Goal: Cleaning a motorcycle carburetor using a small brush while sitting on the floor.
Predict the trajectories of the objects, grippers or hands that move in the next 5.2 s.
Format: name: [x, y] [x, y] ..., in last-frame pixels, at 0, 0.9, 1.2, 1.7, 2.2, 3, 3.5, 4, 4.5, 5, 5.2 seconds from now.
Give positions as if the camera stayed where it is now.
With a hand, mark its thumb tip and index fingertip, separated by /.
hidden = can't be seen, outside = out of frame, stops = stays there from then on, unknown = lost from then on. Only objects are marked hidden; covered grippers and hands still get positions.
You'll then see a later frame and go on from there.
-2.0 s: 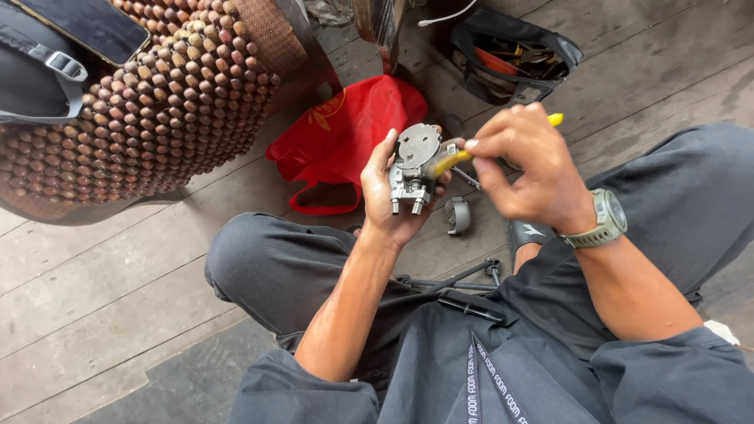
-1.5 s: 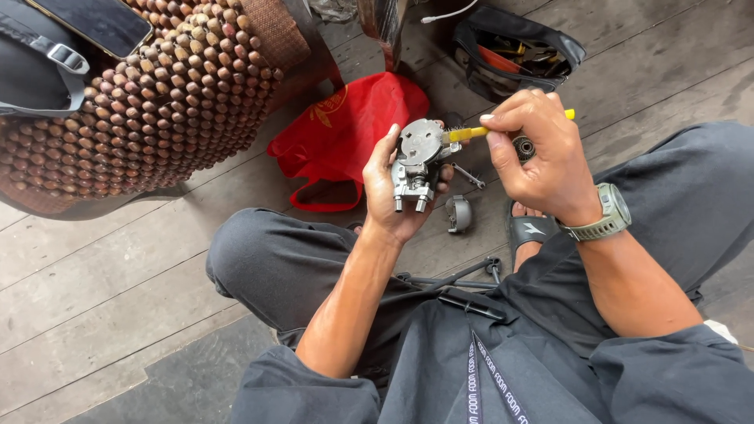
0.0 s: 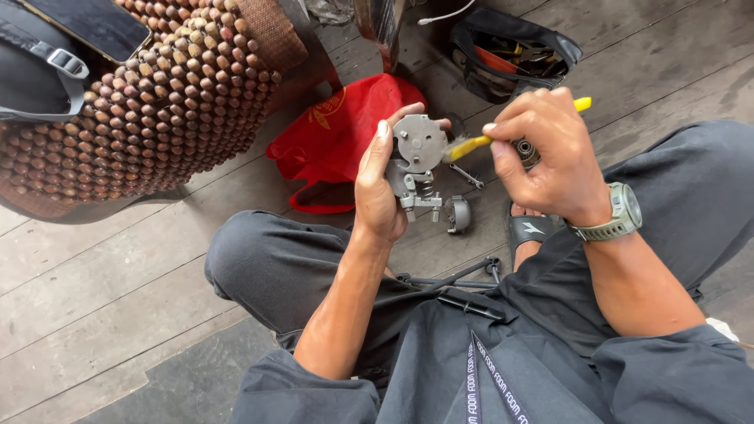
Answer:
small yellow brush: [516, 128] [512, 140] [510, 141] [515, 136] [508, 144] [516, 135] [503, 146] [507, 140] [512, 136] [498, 148] [500, 146]
right hand: [495, 135]/[491, 138] [483, 150]/[481, 157] [482, 151]/[480, 158] [484, 147]/[482, 150] [478, 153]/[477, 162] [484, 140]/[483, 145] [474, 155]/[474, 162] [480, 146]/[475, 151] [481, 143]/[479, 150] [474, 156]/[471, 162] [475, 154]/[473, 161]

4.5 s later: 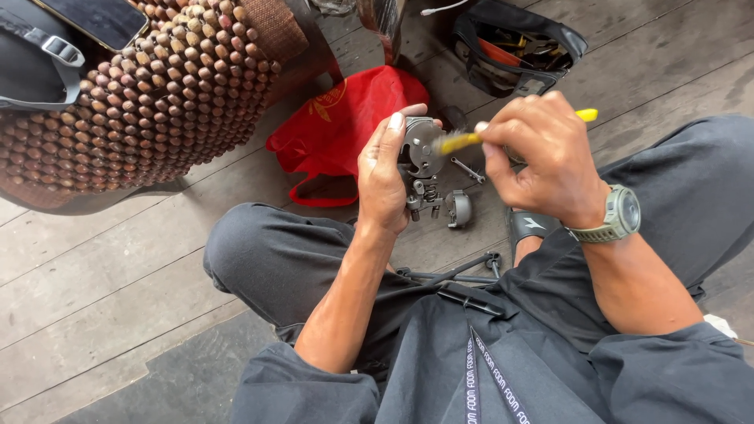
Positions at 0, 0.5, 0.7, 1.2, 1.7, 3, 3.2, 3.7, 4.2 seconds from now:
small yellow brush: [516, 130] [503, 142] [505, 140] [508, 137] [511, 132] [505, 138] [523, 123] [500, 142] [523, 124]
left hand: [397, 120]/[420, 105] [397, 121]/[418, 106] [397, 121]/[418, 105] [398, 119]/[418, 105] [399, 119]/[419, 105] [406, 120]/[424, 105] [404, 121]/[422, 106] [411, 121]/[433, 114] [412, 121]/[434, 114]
right hand: [485, 137]/[483, 144] [477, 149]/[475, 156] [479, 147]/[476, 155] [480, 145]/[476, 150] [480, 139]/[476, 144] [478, 146]/[473, 151] [493, 129]/[489, 136] [472, 151]/[466, 151] [495, 131]/[490, 133]

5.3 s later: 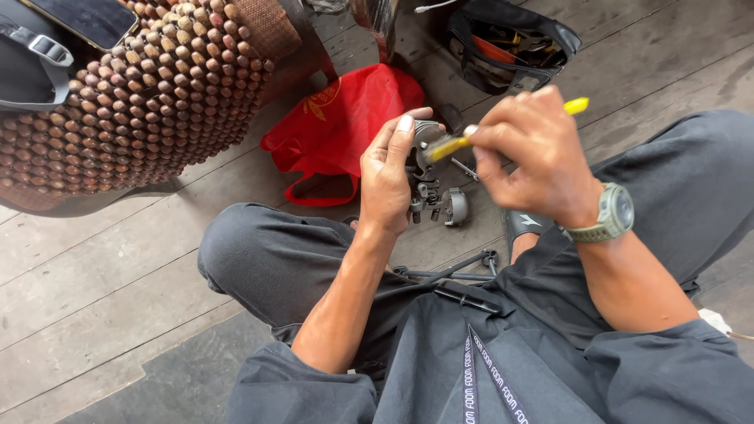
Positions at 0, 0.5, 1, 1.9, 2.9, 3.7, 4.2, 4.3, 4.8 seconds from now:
small yellow brush: [505, 130] [506, 131] [516, 122] [511, 128] [498, 137] [521, 115] [505, 132] [498, 137] [524, 115]
right hand: [476, 140]/[471, 138] [474, 140]/[469, 142] [488, 133]/[481, 132] [478, 140]/[477, 141] [466, 151]/[464, 151] [494, 128]/[488, 128] [475, 146]/[470, 144] [468, 151]/[464, 149] [494, 126]/[491, 127]

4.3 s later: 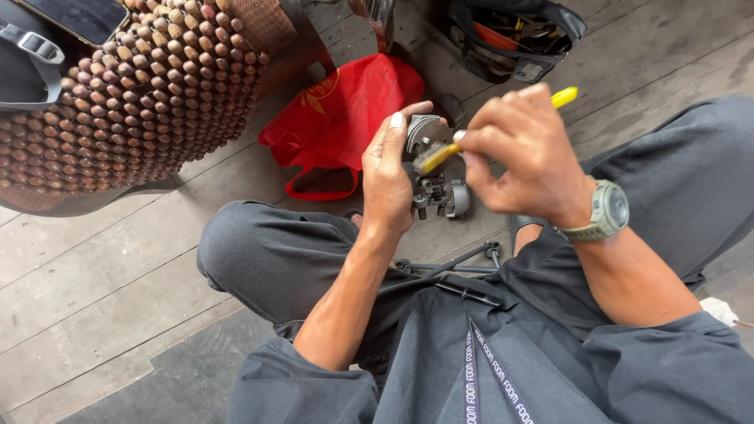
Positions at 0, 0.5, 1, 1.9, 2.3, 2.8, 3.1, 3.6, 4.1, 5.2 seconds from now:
small yellow brush: [497, 130] [524, 105] [495, 133] [517, 113] [510, 118] [509, 118] [505, 123] [525, 106] [505, 124] [527, 106]
right hand: [466, 144]/[462, 143] [493, 118]/[489, 119] [466, 146]/[460, 147] [488, 128]/[483, 128] [477, 132]/[474, 131] [477, 131]/[472, 131] [475, 139]/[470, 137] [494, 122]/[489, 122] [473, 139]/[470, 139] [497, 119]/[493, 120]

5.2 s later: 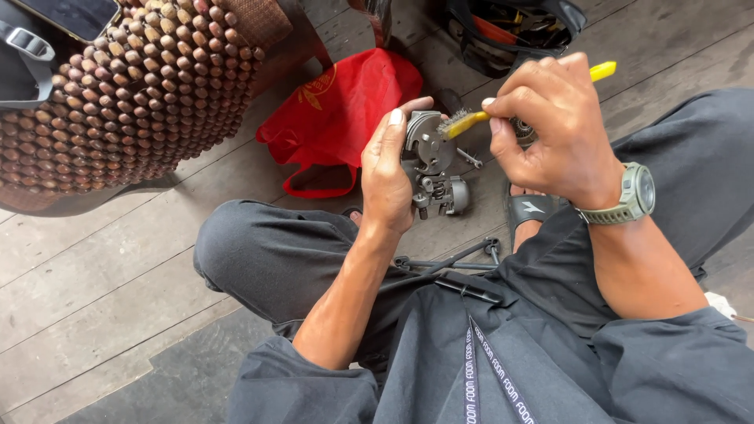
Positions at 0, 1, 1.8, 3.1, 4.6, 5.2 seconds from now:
small yellow brush: [528, 100] [523, 103] [502, 123] [513, 115] stops
right hand: [497, 114]/[494, 115] [492, 117]/[489, 119] [473, 136]/[467, 137] [489, 120]/[482, 117] [492, 122]/[488, 119] [495, 116]/[490, 115]

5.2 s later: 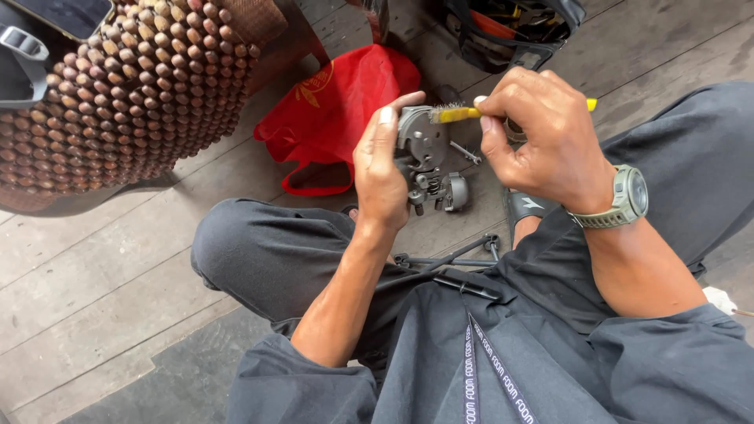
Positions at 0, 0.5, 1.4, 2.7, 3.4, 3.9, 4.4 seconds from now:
gray metal carburetor: [422, 157] [419, 154] [416, 153] [432, 146] [431, 139] [447, 127] [441, 133]
small yellow brush: [514, 110] [508, 117] [497, 110] [549, 90] [547, 85] [544, 86] [570, 63]
left hand: [387, 111]/[420, 96] [384, 110]/[419, 93] [378, 104]/[427, 90] [415, 116]/[456, 109] [419, 110]/[475, 121] [430, 92]/[484, 103] [422, 94]/[473, 104]
right hand: [491, 112]/[485, 111] [486, 118]/[480, 119] [495, 112]/[488, 104] [505, 102]/[509, 103] [521, 93]/[515, 91] [508, 96]/[503, 97] [532, 70]/[529, 73]

